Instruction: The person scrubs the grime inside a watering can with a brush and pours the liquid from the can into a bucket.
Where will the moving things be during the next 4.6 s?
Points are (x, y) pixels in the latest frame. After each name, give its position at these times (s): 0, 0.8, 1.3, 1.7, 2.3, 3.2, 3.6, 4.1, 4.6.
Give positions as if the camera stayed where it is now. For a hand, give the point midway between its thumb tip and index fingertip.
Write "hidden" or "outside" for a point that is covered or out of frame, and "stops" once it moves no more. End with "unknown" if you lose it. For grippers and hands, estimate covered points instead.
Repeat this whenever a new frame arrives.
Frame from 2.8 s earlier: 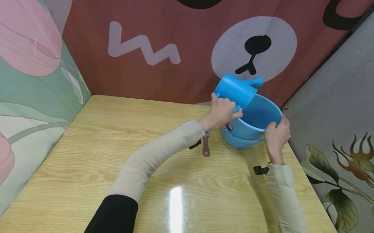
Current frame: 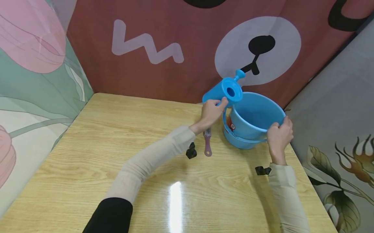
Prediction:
blue plastic watering can: (223, 95) (214, 96) (205, 97) (197, 99) (184, 97) (166, 100) (159, 102) (148, 105) (140, 108)
left hand: (225, 106) (213, 107) (204, 109) (197, 109) (184, 108) (166, 110) (159, 112) (147, 114) (138, 117)

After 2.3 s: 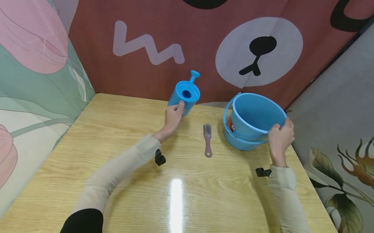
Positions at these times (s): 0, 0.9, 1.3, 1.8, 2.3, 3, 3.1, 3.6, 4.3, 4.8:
blue plastic watering can: (184, 98) (167, 101) (159, 103) (148, 105) (141, 108) (133, 112) (132, 113) (129, 115) (128, 118) (128, 118)
left hand: (184, 109) (167, 111) (159, 112) (147, 115) (139, 117) (130, 122) (129, 122) (126, 124) (124, 125) (123, 125)

